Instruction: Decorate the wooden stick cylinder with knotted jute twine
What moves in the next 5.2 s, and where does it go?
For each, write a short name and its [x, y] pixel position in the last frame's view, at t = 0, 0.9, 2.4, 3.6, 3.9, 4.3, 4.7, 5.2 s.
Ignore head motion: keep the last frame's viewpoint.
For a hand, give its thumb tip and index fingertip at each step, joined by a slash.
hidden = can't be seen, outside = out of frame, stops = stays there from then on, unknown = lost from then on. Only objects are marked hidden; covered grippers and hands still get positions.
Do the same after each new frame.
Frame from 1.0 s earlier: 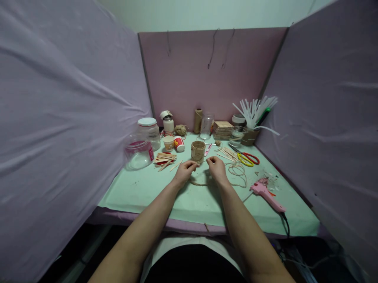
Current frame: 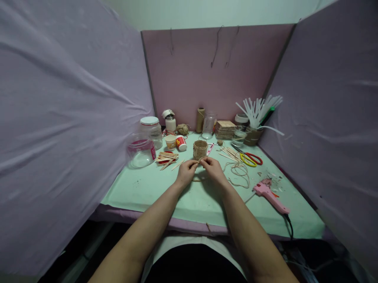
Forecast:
braided jute twine: [197, 180] [198, 186] stops

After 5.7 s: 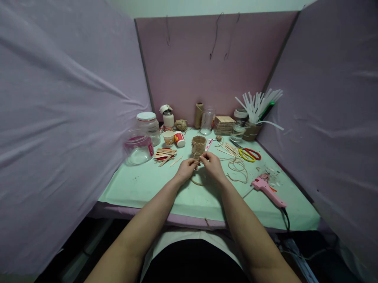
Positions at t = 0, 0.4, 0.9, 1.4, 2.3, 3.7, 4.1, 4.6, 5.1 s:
left hand: [200, 161]/[200, 165] [200, 161]/[201, 165] [199, 162]/[201, 160] [202, 165]/[203, 164] [197, 161]/[198, 160] [196, 159]/[197, 161] [196, 160]/[198, 161] [199, 158]/[199, 159] [197, 158]/[197, 158]
right hand: [201, 156]/[201, 159] [203, 155]/[203, 159] [204, 156]/[199, 152] [211, 155]/[207, 157] [199, 159]/[197, 160] stops

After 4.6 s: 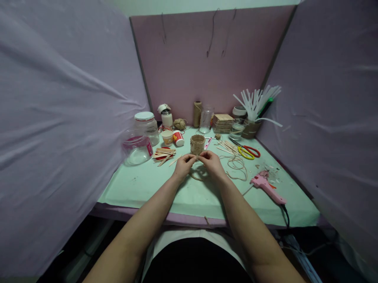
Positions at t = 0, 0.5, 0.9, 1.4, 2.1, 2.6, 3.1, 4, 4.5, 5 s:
braided jute twine: [196, 178] [195, 177] [195, 179] [197, 178] [196, 176] [197, 180] [195, 183] [207, 153] [206, 153] [203, 148]
left hand: [197, 157]/[197, 158] [196, 157]/[196, 157] [197, 156]/[195, 157] [197, 162]/[197, 161] [196, 160]/[195, 159] [199, 160]/[198, 164] [195, 157]/[195, 157] [199, 160]/[197, 163] [193, 155]/[191, 156] [180, 152]/[186, 147]
right hand: [198, 156]/[200, 156] [198, 157]/[197, 158] [196, 156]/[197, 158] [203, 151]/[204, 155] [198, 155]/[200, 159] [201, 151]/[204, 158] [201, 150]/[200, 157] [222, 142]/[224, 147] [224, 143]/[225, 148] [221, 145]/[223, 147]

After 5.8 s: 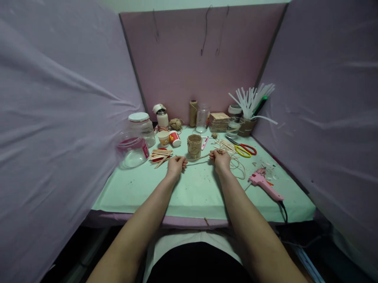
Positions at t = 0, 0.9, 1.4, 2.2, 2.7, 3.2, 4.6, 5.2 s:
wooden stick cylinder: [194, 145] [194, 145] [194, 145] [194, 145] [194, 146] [201, 144] [203, 143] [186, 146]
braided jute twine: [198, 159] [196, 159] [197, 158] [196, 154] [196, 157] [196, 154] [194, 154] [197, 150]
left hand: [186, 157]/[186, 159] [184, 151]/[185, 151] [184, 152]/[183, 151] [186, 148]/[187, 147] [188, 148]/[189, 149] [190, 144]/[189, 145] [193, 144]/[195, 145] [180, 143]/[189, 145]
right hand: [212, 149]/[214, 150] [207, 147]/[210, 147] [209, 150]/[214, 150] [202, 144]/[205, 144] [204, 143]/[204, 143] [205, 144]/[203, 142] [205, 140]/[200, 138] [200, 145]/[200, 145]

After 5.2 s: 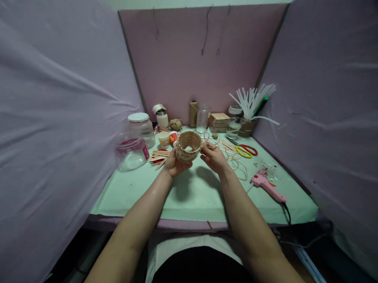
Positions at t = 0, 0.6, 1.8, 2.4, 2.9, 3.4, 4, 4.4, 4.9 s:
wooden stick cylinder: [188, 147] [187, 185] [202, 154] [198, 150] stops
braided jute twine: [199, 152] [193, 161] [198, 161] [198, 164] [202, 174] [200, 168] [170, 176] [168, 183] [170, 181]
left hand: [181, 144]/[190, 146] [187, 165]/[198, 165] [193, 148]/[194, 147] [187, 150]/[191, 150] [188, 166]/[183, 155] [202, 156]/[203, 157] [200, 159]/[198, 160] [198, 160]/[197, 160] [205, 162]/[202, 162]
right hand: [202, 146]/[202, 146] [199, 170]/[198, 167] [209, 151]/[213, 150] unknown

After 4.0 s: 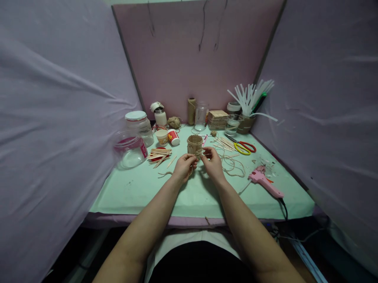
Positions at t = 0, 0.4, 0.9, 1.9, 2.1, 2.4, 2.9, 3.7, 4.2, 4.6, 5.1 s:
braided jute twine: [168, 174] [166, 181] [168, 179] [197, 162] [197, 160] [199, 162] [198, 161] [168, 185] stops
right hand: [202, 155]/[203, 149] [200, 156]/[197, 157] [205, 150]/[205, 153] [204, 152]/[200, 152] [201, 155]/[199, 156] [208, 153]/[206, 155] [209, 154]/[209, 152] [201, 155]/[200, 156] [201, 156]/[204, 152] stops

